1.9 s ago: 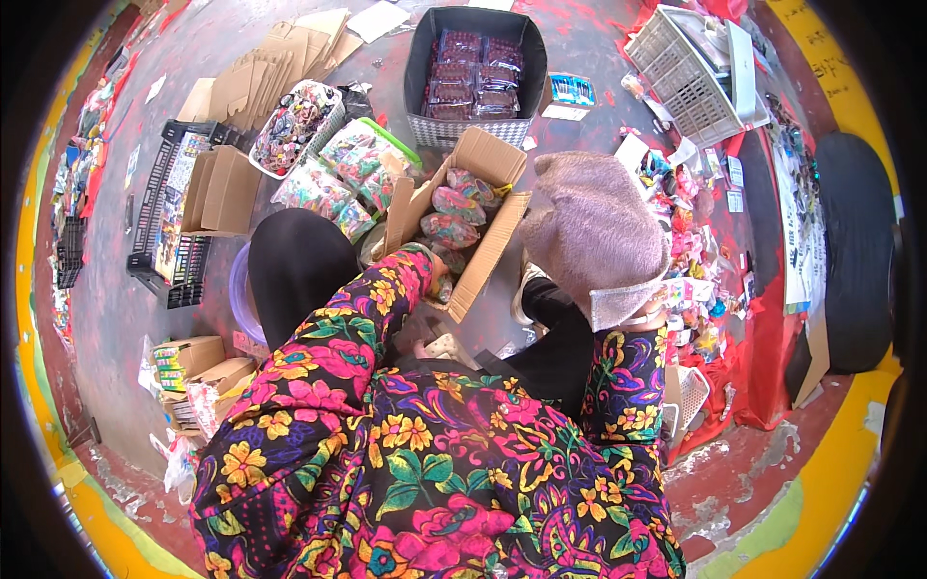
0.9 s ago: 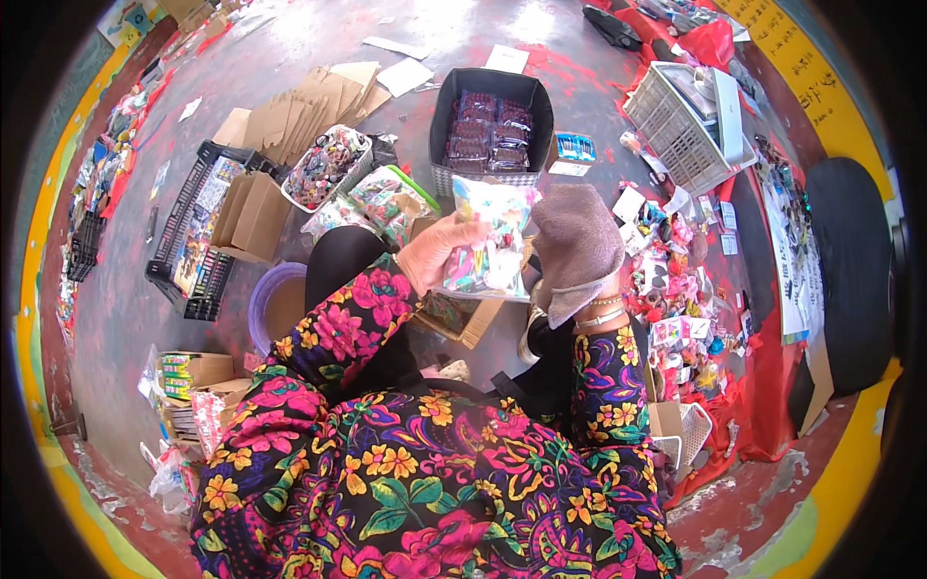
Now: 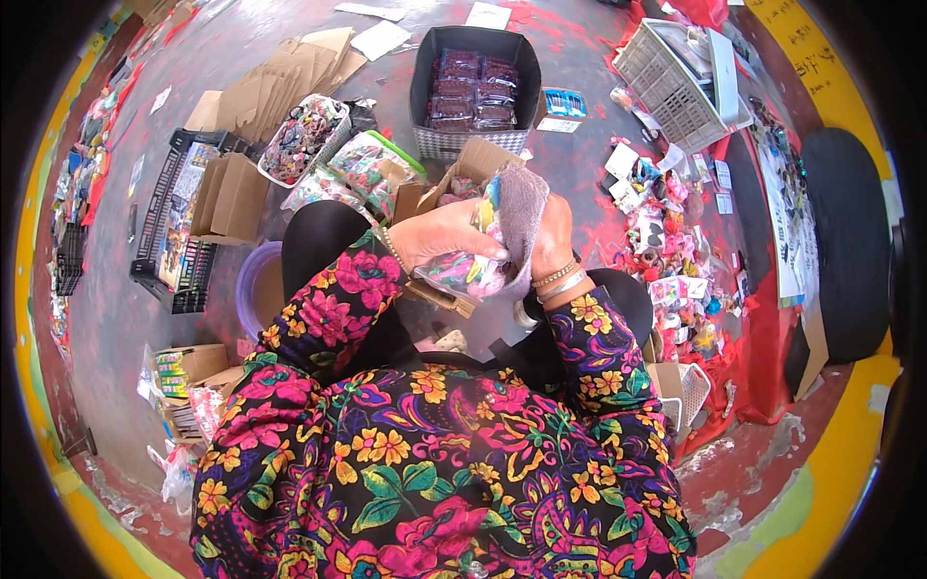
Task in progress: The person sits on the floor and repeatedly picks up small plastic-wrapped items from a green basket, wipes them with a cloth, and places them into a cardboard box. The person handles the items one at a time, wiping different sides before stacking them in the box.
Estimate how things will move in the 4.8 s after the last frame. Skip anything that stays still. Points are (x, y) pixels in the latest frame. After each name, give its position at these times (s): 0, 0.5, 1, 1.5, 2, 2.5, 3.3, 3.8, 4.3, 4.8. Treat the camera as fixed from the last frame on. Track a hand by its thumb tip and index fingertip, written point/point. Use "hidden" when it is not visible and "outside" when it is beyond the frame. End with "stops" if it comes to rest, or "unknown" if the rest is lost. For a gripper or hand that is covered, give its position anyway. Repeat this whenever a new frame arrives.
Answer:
mauve wiping cloth: (521, 217) (568, 202) (543, 196) (515, 202) (539, 197) (531, 192) (535, 200) (540, 199) (537, 188) (528, 184)
clear packet of colorful small items: (475, 253) (479, 206) (489, 226) (472, 192) (474, 188) (475, 167) (471, 174) (428, 147) (477, 165) (459, 168)
left hand: (502, 255)/(519, 225) (474, 182)/(496, 177) (496, 197)/(508, 194) (460, 156)/(475, 162) (463, 160)/(482, 152) (466, 165)/(473, 150) (435, 149)/(473, 154) (383, 126)/(411, 108) (457, 146)/(476, 137) (442, 144)/(454, 135)
right hand: (504, 206)/(502, 186) (530, 186)/(543, 156) (544, 164)/(525, 167) (503, 180)/(492, 171) (522, 175)/(512, 173) (532, 167)/(511, 157) (506, 170)/(506, 139) (548, 164)/(530, 169) (514, 174)/(516, 168) (515, 168)/(515, 151)

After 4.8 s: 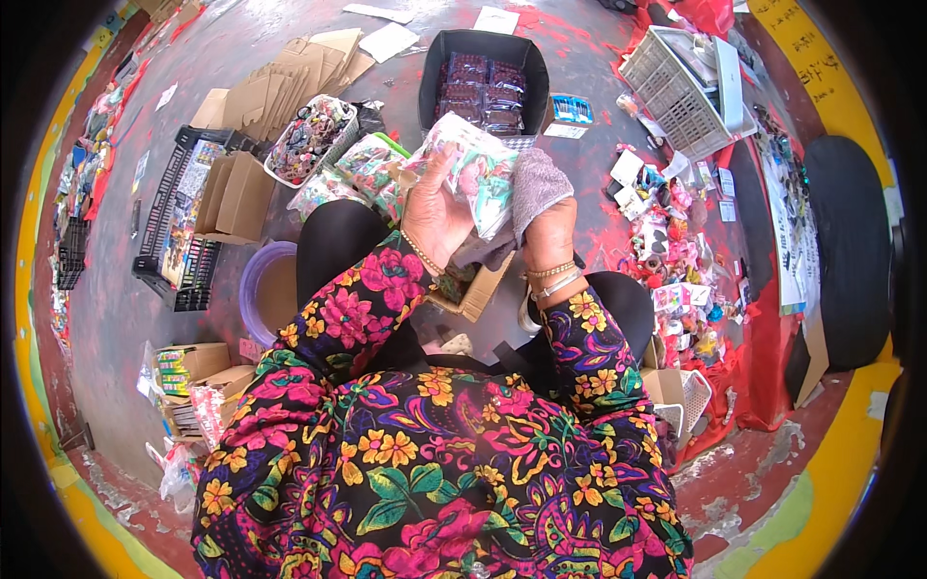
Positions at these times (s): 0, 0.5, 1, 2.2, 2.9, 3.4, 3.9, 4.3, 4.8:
mauve wiping cloth: (536, 188) (533, 199) (549, 202) (558, 199) (508, 218) (516, 223) (483, 230) (486, 233) (610, 180)
clear packet of colorful small items: (469, 171) (466, 170) (472, 164) (476, 160) (453, 150) (448, 144) (452, 141) (447, 142) (486, 204)
left hand: (452, 146)/(464, 138) (443, 140)/(460, 132) (431, 139)/(450, 129) (429, 131)/(449, 118) (422, 132)/(444, 119) (401, 120)/(423, 107) (411, 125)/(435, 113) (402, 122)/(424, 109) (484, 182)/(504, 166)
right hand: (523, 172)/(524, 155) (523, 184)/(523, 161) (556, 185)/(556, 164) (555, 176)/(547, 163) (500, 187)/(492, 178) (515, 193)/(503, 185) (487, 198)/(478, 188) (485, 211)/(472, 202) (612, 184)/(601, 158)

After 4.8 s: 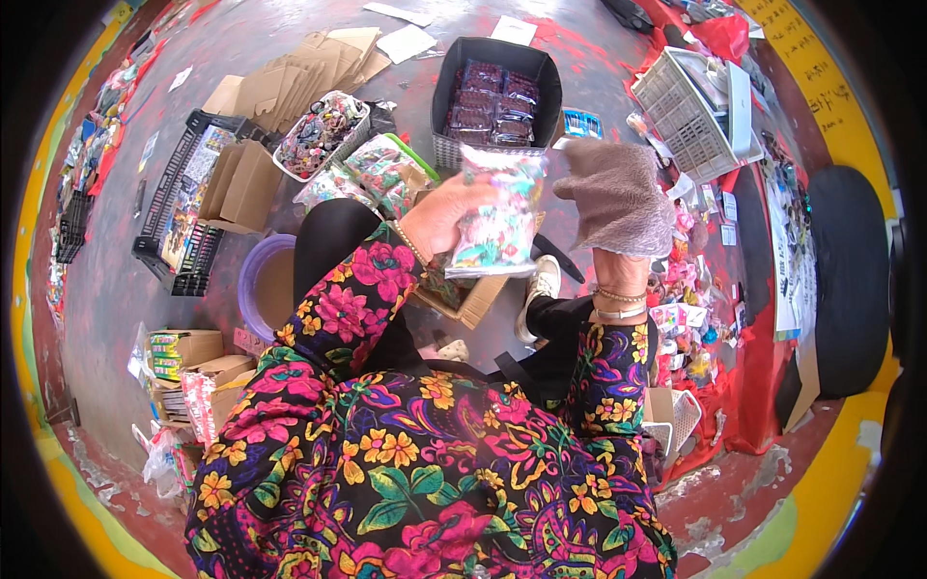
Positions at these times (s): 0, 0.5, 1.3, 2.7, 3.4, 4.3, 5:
mauve wiping cloth: (618, 198) (532, 234) (561, 209) (562, 213) (594, 212) (577, 218) (579, 218)
clear packet of colorful small items: (495, 213) (474, 279) (502, 234) (473, 154) (546, 167) (492, 201) (508, 219)
left hand: (496, 192)/(515, 177) (515, 267)/(532, 233) (525, 240)/(537, 201) (426, 133)/(460, 122) (493, 170)/(517, 169) (485, 172)/(511, 166) (512, 198)/(522, 183)
right hand: (621, 203)/(611, 176) (498, 246)/(495, 217) (550, 189)/(543, 176) (582, 196)/(557, 176) (603, 188)/(581, 168) (540, 188)/(556, 159) (560, 187)/(575, 163)

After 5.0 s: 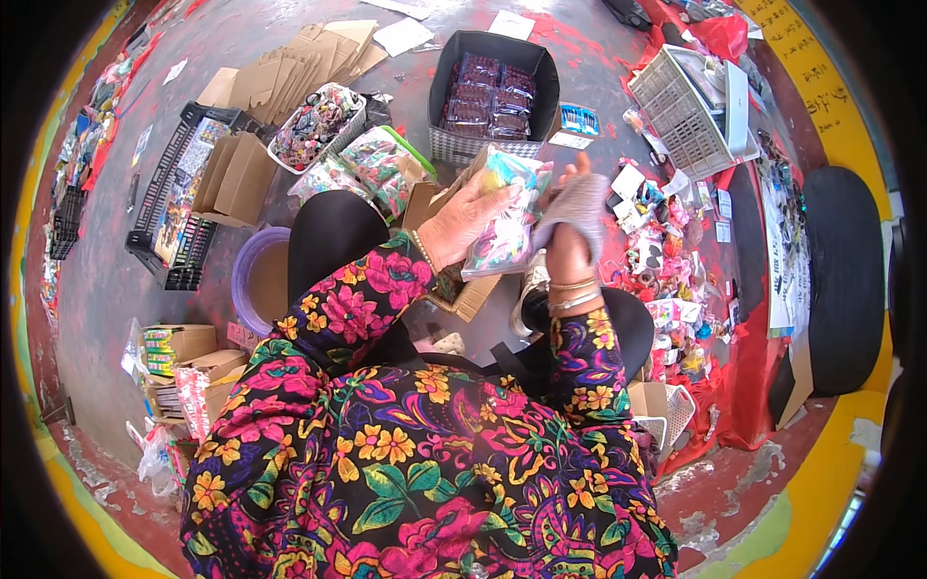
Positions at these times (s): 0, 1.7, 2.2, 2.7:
mauve wiping cloth: (575, 211) (569, 252) (557, 261) (553, 267)
clear packet of colorful small items: (504, 211) (353, 160) (348, 175) (348, 178)
left hand: (509, 191)/(519, 176) (341, 158)/(329, 159) (332, 156)/(319, 150) (359, 180)/(330, 152)
right hand: (557, 181)/(572, 157) (602, 209)/(576, 202) (595, 217)/(563, 213) (587, 227)/(554, 223)

